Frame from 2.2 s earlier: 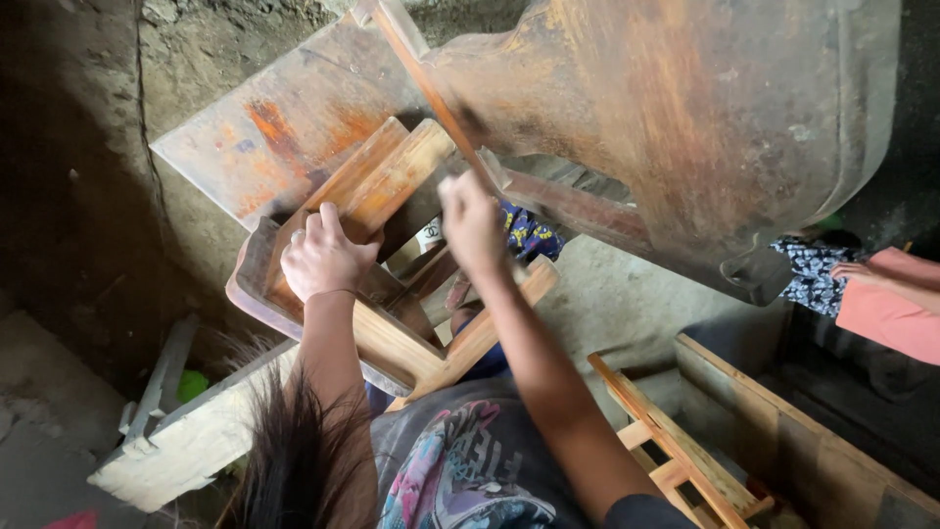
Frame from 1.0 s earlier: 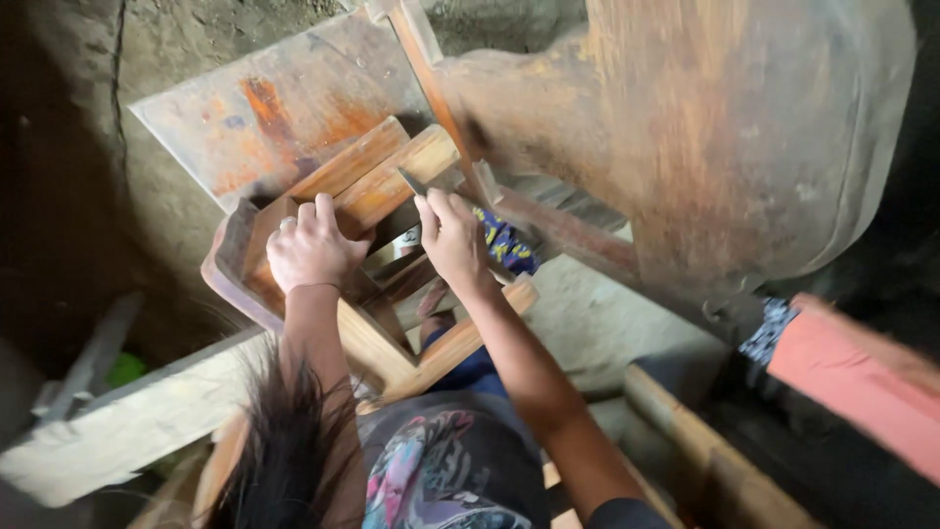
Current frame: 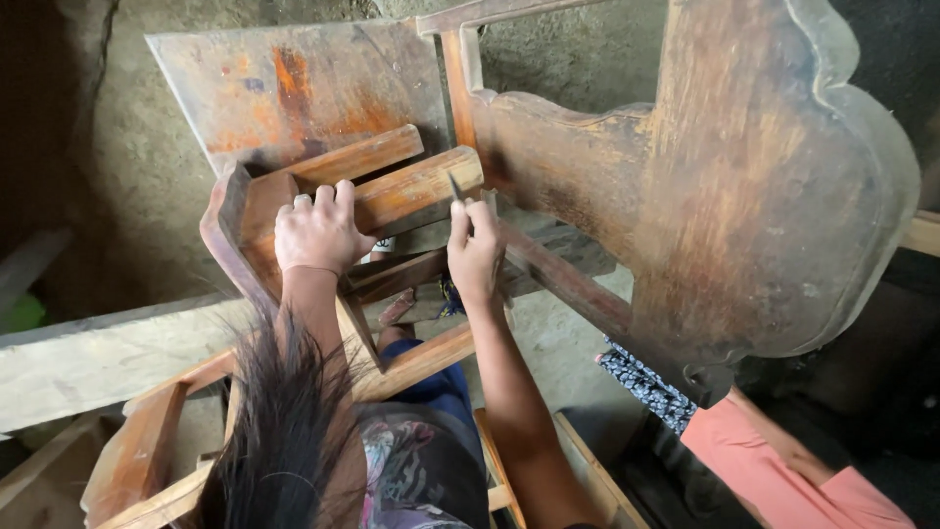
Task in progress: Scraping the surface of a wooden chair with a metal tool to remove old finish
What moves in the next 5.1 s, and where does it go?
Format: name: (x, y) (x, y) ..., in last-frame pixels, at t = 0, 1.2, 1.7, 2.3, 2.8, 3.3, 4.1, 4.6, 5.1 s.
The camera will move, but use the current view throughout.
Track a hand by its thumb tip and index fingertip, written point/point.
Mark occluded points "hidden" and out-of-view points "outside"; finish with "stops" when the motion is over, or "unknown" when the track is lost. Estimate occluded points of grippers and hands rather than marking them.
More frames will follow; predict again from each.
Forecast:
metal knife with a pale handle: (463, 203) (476, 227) (482, 228) (503, 201) (467, 224) (497, 211) (493, 207) (494, 213) (488, 214)
small wooden ladder-back chair: (335, 309) (354, 327) (354, 326) (353, 327) (350, 328) (349, 330) (352, 328) stops
left hand: (355, 228)/(340, 204) (379, 235)/(348, 209) (379, 235)/(347, 208) (385, 239)/(349, 211) (385, 234)/(353, 210) (393, 235)/(353, 207) (368, 237)/(359, 206) stops
right hand: (458, 206)/(460, 219) (461, 220)/(464, 233) (474, 231)/(480, 246) (498, 205)/(499, 213) (460, 216)/(464, 226) (495, 211)/(494, 224) (493, 208)/(488, 231) (489, 218)/(484, 233) (487, 217)/(488, 236)

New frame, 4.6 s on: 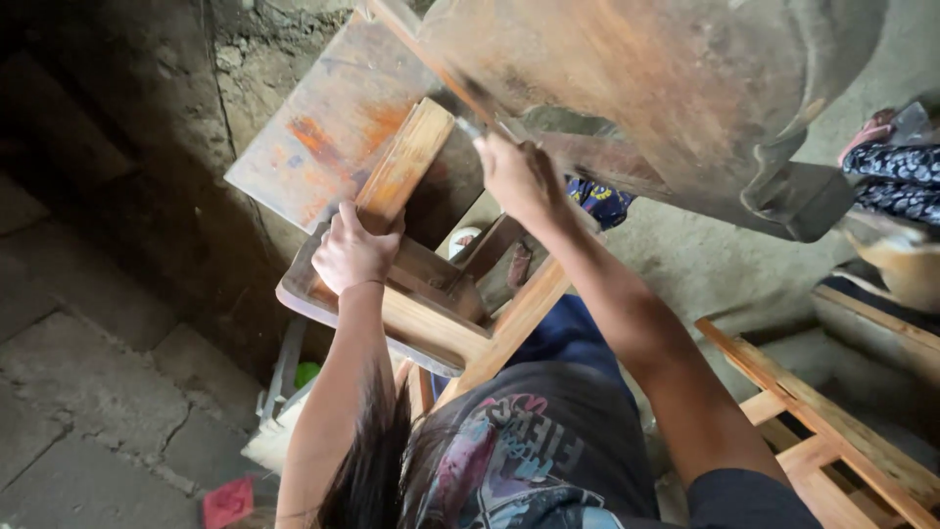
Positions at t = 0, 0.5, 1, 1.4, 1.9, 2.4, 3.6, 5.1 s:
metal knife with a pale handle: (482, 141) (468, 149) (468, 150) (465, 142) (473, 133) (464, 142) (463, 159) (465, 156)
left hand: (384, 235)/(358, 212) (385, 231)/(357, 212) (384, 228)/(356, 206) (405, 222)/(357, 214) (384, 237)/(357, 215) (384, 236)/(356, 214) (391, 225)/(358, 211) (389, 229)/(357, 215)
right hand: (476, 150)/(486, 166) (465, 152)/(485, 168) (464, 150)/(482, 168) (463, 147)/(478, 163) (468, 140)/(482, 155) (459, 146)/(477, 165) (455, 160)/(471, 178) (459, 165)/(474, 183)

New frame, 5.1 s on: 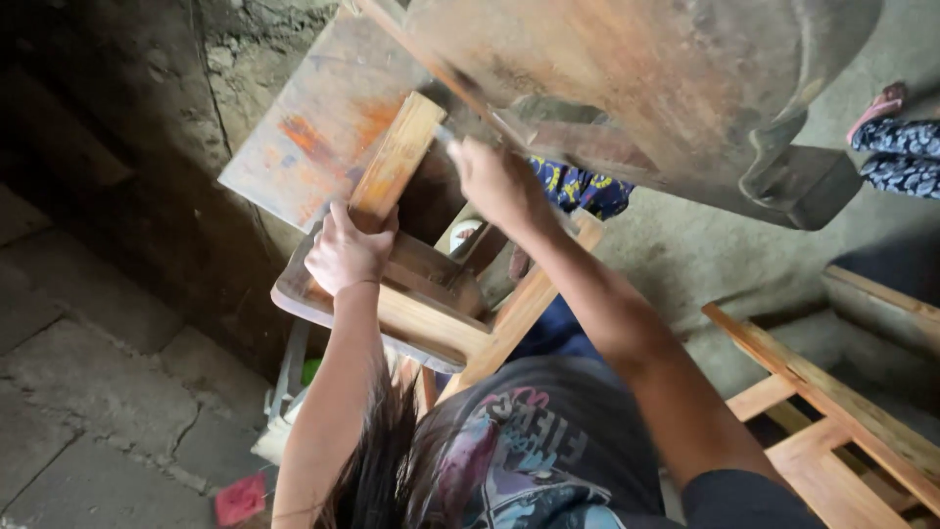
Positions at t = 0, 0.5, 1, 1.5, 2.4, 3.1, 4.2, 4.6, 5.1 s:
metal knife with a pale handle: (458, 148) (469, 134) (451, 132) (455, 153) (441, 167) (450, 160) (455, 128) (445, 118) (466, 117)
left hand: (384, 226)/(350, 213) (384, 229)/(353, 216) (376, 233)/(350, 210) (380, 235)/(350, 216) (380, 233)/(348, 214) (377, 234)/(347, 219) (397, 210)/(347, 222) stops
right hand: (452, 159)/(468, 176) (463, 143)/(474, 162) (446, 134)/(461, 159) (442, 158)/(456, 172) (435, 173)/(459, 186) (444, 167)/(463, 176) (457, 129)/(459, 95) (442, 121)/(439, 100) (468, 117)/(466, 131)

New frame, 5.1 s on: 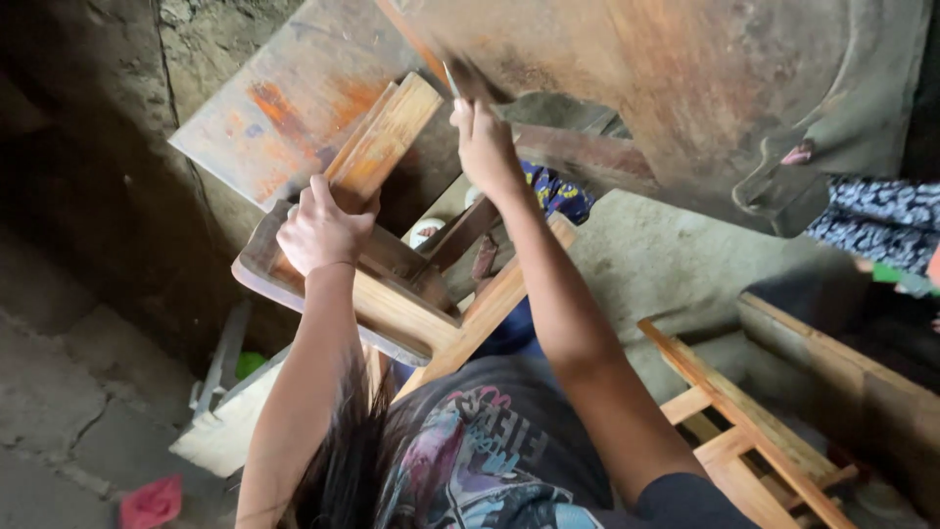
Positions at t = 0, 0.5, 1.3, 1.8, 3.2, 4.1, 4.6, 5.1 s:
metal knife with a pale handle: (460, 103) (483, 183) (470, 139) (447, 119) (434, 115) (428, 128) (433, 106) (414, 124)
small wooden ladder-back chair: (378, 298) (377, 295) (390, 301) (402, 331) (397, 312) stops
left hand: (378, 195)/(325, 198) (351, 210)/(323, 184) (359, 207)/(328, 184) (399, 262)/(331, 254) (391, 257)/(327, 241) (364, 235)/(298, 219) (366, 227)/(298, 220) (366, 227)/(297, 221)
right hand: (463, 103)/(457, 118) (480, 160)/(481, 168) (474, 161)/(470, 144) (439, 118)/(447, 124) (428, 118)/(441, 131) (426, 131)/(438, 144) (429, 111)/(440, 124) (413, 135)/(428, 146)

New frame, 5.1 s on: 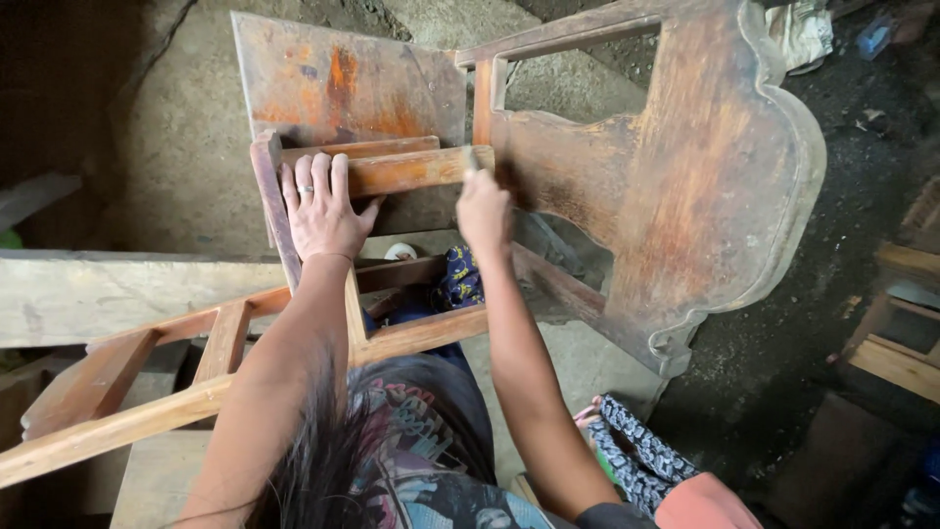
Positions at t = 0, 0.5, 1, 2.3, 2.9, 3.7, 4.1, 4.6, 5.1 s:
metal knife with a pale handle: (474, 173) (477, 171) (464, 176) (469, 183) (461, 283) (483, 349) (468, 312) (466, 341) (492, 343)
small wooden ladder-back chair: (338, 288) (338, 288) (337, 287) (336, 284) (350, 297) (311, 281) (316, 284) (316, 309) (320, 331)
left hand: (372, 206)/(339, 158) (377, 204)/(340, 159) (376, 206)/(340, 159) (379, 208)/(343, 157) (386, 208)/(349, 159) (422, 352)/(405, 319) (413, 365)/(397, 337) (400, 369)/(394, 353) (401, 360)/(401, 341)
right hand: (470, 178)/(468, 192) (475, 172)/(476, 188) (456, 170)/(462, 187) (463, 183)/(470, 195) (482, 254)/(459, 264) (499, 318)/(492, 321) (443, 326)/(458, 319) (440, 354)/(458, 339) (489, 335)/(479, 332)

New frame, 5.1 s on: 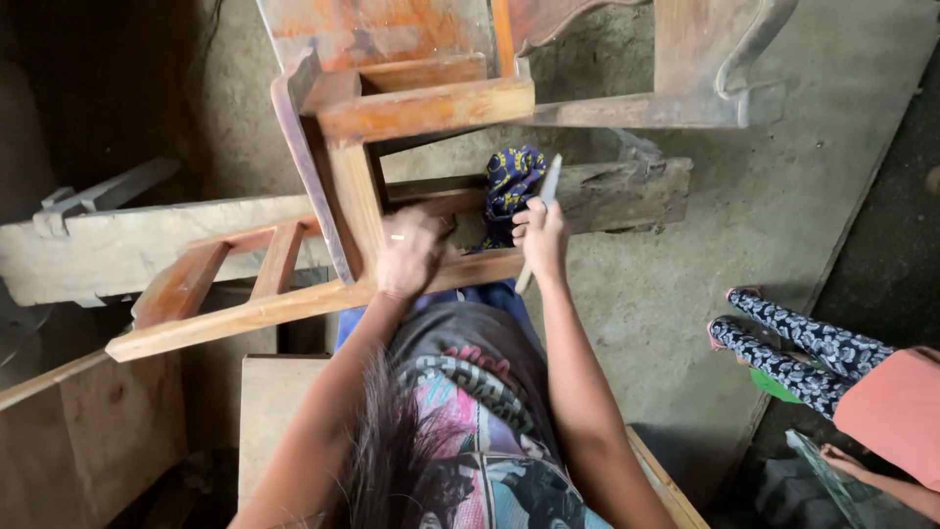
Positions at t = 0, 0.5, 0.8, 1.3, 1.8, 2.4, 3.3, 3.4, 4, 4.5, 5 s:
metal knife with a pale handle: (542, 213) (495, 132) (501, 127) (481, 124) (469, 125) (488, 128) (491, 116) (490, 118) (474, 131) (491, 125) (496, 122)
left hand: (443, 242)/(438, 218) (379, 179)/(305, 157) (396, 150)/(371, 60) (382, 134)/(371, 105) (389, 135)/(374, 109) (387, 136)/(375, 107) (389, 135)/(375, 103) (391, 136)/(376, 103) (392, 136)/(376, 105) (391, 136)/(375, 104) (394, 127)/(379, 92)
right hand: (536, 202)/(527, 206) (488, 137)/(489, 146) (493, 134)/(496, 145) (465, 135)/(466, 144) (460, 138)/(461, 149) (480, 135)/(478, 146) (478, 130)/(473, 141) (479, 130)/(471, 142) (467, 137)/(468, 144) (482, 134)/(474, 153) (491, 124)/(486, 143)

